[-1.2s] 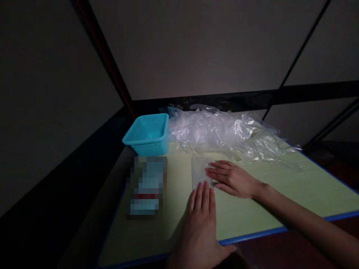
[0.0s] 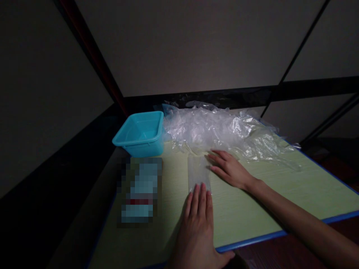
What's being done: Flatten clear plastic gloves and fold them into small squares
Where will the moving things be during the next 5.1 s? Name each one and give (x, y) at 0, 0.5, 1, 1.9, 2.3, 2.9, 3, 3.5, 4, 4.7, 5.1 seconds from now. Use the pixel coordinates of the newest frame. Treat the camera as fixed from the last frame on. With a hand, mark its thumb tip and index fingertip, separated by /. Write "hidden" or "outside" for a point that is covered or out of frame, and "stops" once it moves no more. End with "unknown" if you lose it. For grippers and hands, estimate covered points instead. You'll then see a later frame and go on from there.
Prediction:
left hand: (231, 257)/(211, 192) (232, 258)/(212, 192) (233, 257)/(215, 194) (231, 259)/(216, 196) (229, 259)/(216, 196) (233, 257)/(217, 196) (234, 257)/(217, 196) (230, 262)/(217, 195) (204, 239)/(200, 191) (195, 213)/(199, 194) (194, 214)/(198, 195)
right hand: (211, 168)/(207, 157) (210, 171)/(206, 161) (210, 171)/(206, 160) (213, 186)/(207, 187) (214, 191)/(210, 190) (214, 193)/(211, 192) (214, 193)/(210, 192) (219, 190)/(210, 197) (221, 189)/(210, 196) (216, 193)/(214, 194) (215, 195)/(216, 197)

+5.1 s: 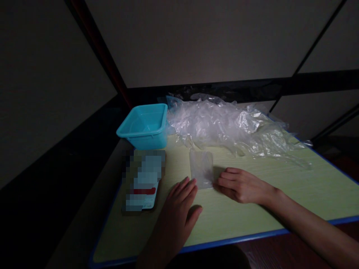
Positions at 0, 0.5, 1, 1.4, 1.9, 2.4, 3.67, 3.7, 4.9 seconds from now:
folded clear plastic glove: (202, 170) (202, 169) (203, 171) (203, 174) (204, 178) (204, 180) (202, 169) (202, 169) (196, 173)
left hand: (196, 206)/(201, 189) (196, 206)/(201, 187) (197, 195)/(202, 184) (195, 195)/(202, 188) (201, 201)/(207, 198) (202, 203)/(207, 202) (193, 179)/(185, 157) (193, 179)/(184, 156) (185, 176)/(182, 157)
right hand: (218, 189)/(219, 191) (217, 188)/(220, 190) (220, 189)/(215, 189) (218, 204)/(210, 188) (218, 205)/(208, 190) (218, 204)/(208, 189) (209, 170)/(212, 160) (209, 170)/(212, 160) (196, 200)/(194, 167)

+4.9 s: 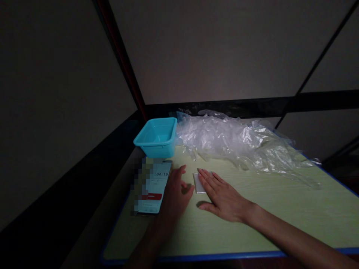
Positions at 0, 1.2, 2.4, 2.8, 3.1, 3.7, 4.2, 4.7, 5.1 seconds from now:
folded clear plastic glove: (201, 183) (203, 183) (206, 182) (206, 182) (204, 181) (205, 180) (207, 193) (205, 191) (205, 185)
left hand: (190, 186)/(188, 167) (200, 196)/(204, 178) (203, 202)/(202, 175) (202, 201)/(201, 175) (201, 199)/(201, 175) (202, 183)/(204, 188) (197, 180)/(193, 190) (194, 179)/(192, 187) (197, 186)/(197, 180)
right hand: (199, 210)/(199, 177) (201, 207)/(201, 175) (214, 192)/(209, 190) (215, 191)/(214, 192) (213, 187)/(208, 188) (208, 180)/(206, 172) (206, 190)/(202, 190) (206, 188)/(204, 190) (206, 183)/(204, 184)

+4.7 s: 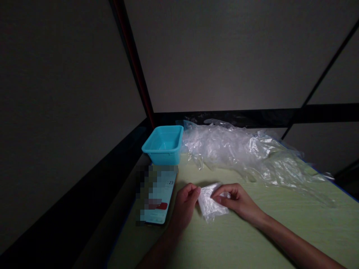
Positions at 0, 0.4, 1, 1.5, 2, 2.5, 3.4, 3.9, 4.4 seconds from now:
folded clear plastic glove: (213, 202) (212, 196) (212, 196) (212, 196) (213, 194) (213, 194) (211, 179) (177, 133) (164, 131)
left hand: (201, 188)/(199, 196) (204, 196)/(204, 190) (207, 201)/(205, 184) (207, 202)/(203, 181) (208, 200)/(203, 176) (206, 201)/(205, 188) (184, 178)/(187, 164) (172, 167)/(176, 151) (172, 173)/(177, 154)
right hand: (213, 199)/(211, 201) (213, 194)/(211, 194) (213, 194)/(213, 195) (214, 194)/(212, 195) (216, 192)/(214, 193) (216, 194)/(213, 187) (215, 172)/(214, 171) (184, 133)/(184, 124) (169, 132)/(168, 131)

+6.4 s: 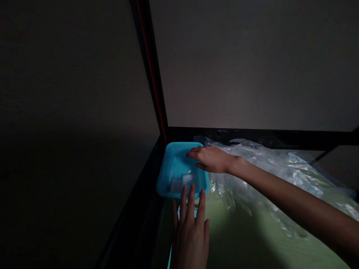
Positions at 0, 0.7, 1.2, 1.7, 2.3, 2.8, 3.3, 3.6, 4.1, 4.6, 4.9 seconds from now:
clear plastic glove: (297, 183) (297, 183) (297, 183) (297, 183) (310, 198) (313, 219) outside outside outside (279, 268) outside
smartphone: (173, 241) (173, 241) (173, 241) (173, 241) (173, 241) (173, 241) (173, 241) (173, 241) (173, 241) (173, 241) (182, 237)
left hand: (198, 217)/(205, 191) (232, 230)/(244, 207) outside/(285, 265) (266, 264)/(275, 264) (266, 264)/(275, 267) (269, 257)/(251, 219) (259, 241)/(240, 211) (259, 255)/(242, 214) (265, 263)/(263, 240) (221, 261)/(207, 223) (197, 253)/(181, 221)
right hand: (198, 165)/(190, 161) (300, 175)/(296, 171) (288, 193)/(293, 198) (326, 199)/(332, 201) (301, 214)/(288, 203) outside/(335, 236) (288, 244)/(282, 241) (296, 245)/(279, 218) (299, 226)/(290, 223) (281, 235)/(272, 233) (280, 235)/(271, 233)

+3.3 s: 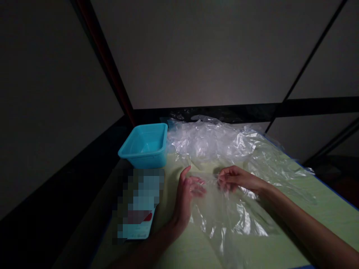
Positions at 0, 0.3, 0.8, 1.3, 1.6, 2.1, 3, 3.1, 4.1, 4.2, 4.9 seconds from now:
clear plastic glove: (230, 213) (232, 212) (234, 211) (229, 210) (230, 211) (229, 210) (226, 215) (227, 216) (227, 212) (226, 212) (224, 219)
smartphone: (141, 205) (141, 205) (141, 205) (141, 205) (147, 199) (153, 187) (151, 192) stops
left hand: (194, 177)/(192, 168) (204, 195)/(194, 171) (205, 197)/(203, 180) (171, 202)/(158, 175) (155, 203)/(140, 181) (163, 185)/(143, 167) (235, 240)/(233, 218) (236, 242)/(237, 216) (216, 204)/(214, 183) (217, 205)/(214, 183) (216, 210)/(216, 184)
right hand: (219, 179)/(220, 182) (229, 183)/(222, 169) (230, 168)/(225, 168) (220, 178)/(217, 180) (220, 179)/(216, 180) (217, 183)/(215, 186) (210, 192)/(201, 194) (211, 190)/(200, 188) (215, 185)/(208, 167) (216, 183)/(209, 166) (229, 173)/(218, 166)

